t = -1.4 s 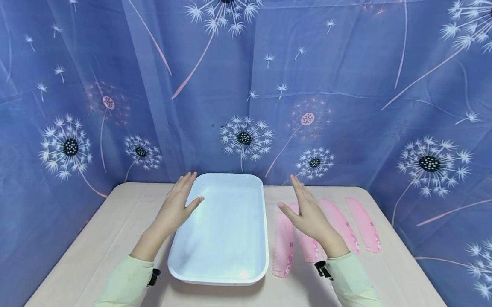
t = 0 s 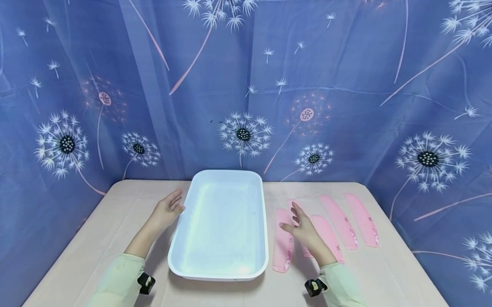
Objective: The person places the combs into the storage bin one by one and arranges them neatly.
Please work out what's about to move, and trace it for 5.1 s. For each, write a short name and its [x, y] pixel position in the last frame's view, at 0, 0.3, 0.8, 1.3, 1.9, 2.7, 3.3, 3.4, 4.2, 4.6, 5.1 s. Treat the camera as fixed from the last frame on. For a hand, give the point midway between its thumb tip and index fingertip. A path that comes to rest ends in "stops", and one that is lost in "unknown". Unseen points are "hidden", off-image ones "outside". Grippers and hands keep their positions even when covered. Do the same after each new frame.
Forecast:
pink comb: [283, 241] [283, 241] [283, 241] [283, 241] [283, 239] [282, 238] [283, 237] [283, 236] [288, 219] [283, 209] [273, 197]
right hand: [290, 214] [289, 218] [290, 223] [289, 228] [286, 232] [287, 231] [292, 226] [293, 225] [298, 209] [295, 198] [283, 188]

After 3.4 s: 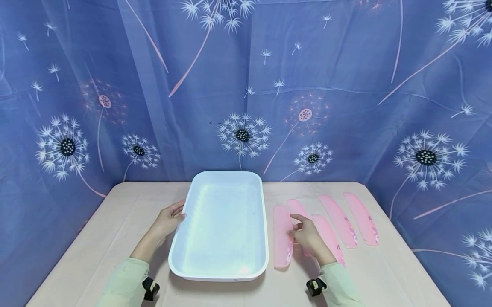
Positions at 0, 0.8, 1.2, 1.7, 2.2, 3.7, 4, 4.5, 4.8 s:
pink comb: [283, 235] [287, 219] [283, 208] [272, 197] [251, 192] [209, 205] [207, 211] [205, 217] [203, 218]
right hand: [293, 225] [298, 209] [294, 198] [282, 188] [260, 181] [218, 197] [217, 202] [215, 207] [214, 209]

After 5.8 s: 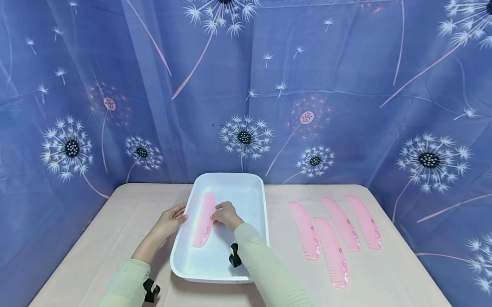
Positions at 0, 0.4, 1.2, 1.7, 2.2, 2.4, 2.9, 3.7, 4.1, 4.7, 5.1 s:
right hand: [216, 213] [215, 212] [217, 184] [232, 167] [259, 161] [271, 162] [294, 169] [311, 187] [314, 199] [313, 210] [309, 212]

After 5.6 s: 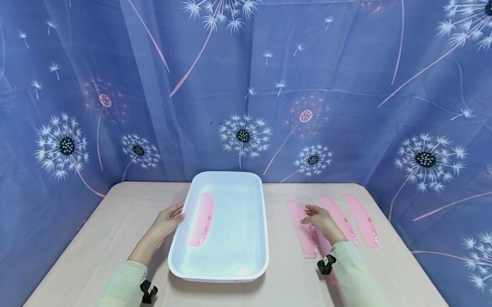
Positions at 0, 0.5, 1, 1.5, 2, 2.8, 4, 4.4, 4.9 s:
pink comb: [304, 229] [305, 229] [306, 230] [306, 230] [304, 230] [300, 220] [289, 200] [278, 195] [260, 191]
right hand: [306, 215] [304, 217] [304, 217] [304, 217] [307, 214] [306, 206] [296, 186] [285, 180] [268, 177]

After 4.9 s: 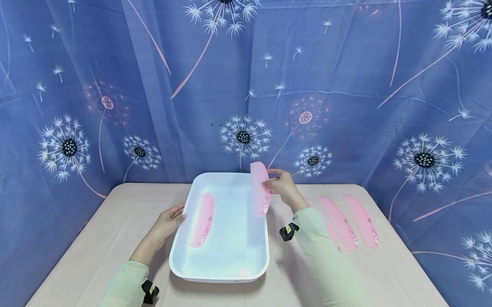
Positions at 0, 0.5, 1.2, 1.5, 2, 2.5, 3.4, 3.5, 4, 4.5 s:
pink comb: [261, 189] [245, 192] [228, 201] [226, 205] [223, 209] stops
right hand: [268, 177] [253, 181] [236, 189] [233, 193] [232, 197] [231, 200] [232, 203] [232, 203] [233, 204] [223, 196]

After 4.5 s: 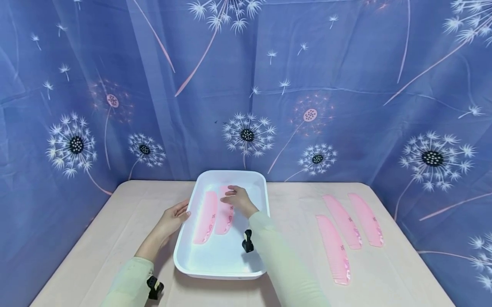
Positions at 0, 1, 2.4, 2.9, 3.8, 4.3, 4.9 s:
right hand: [227, 194] [217, 207] [226, 178] [256, 162] [315, 174] [337, 191] [341, 214]

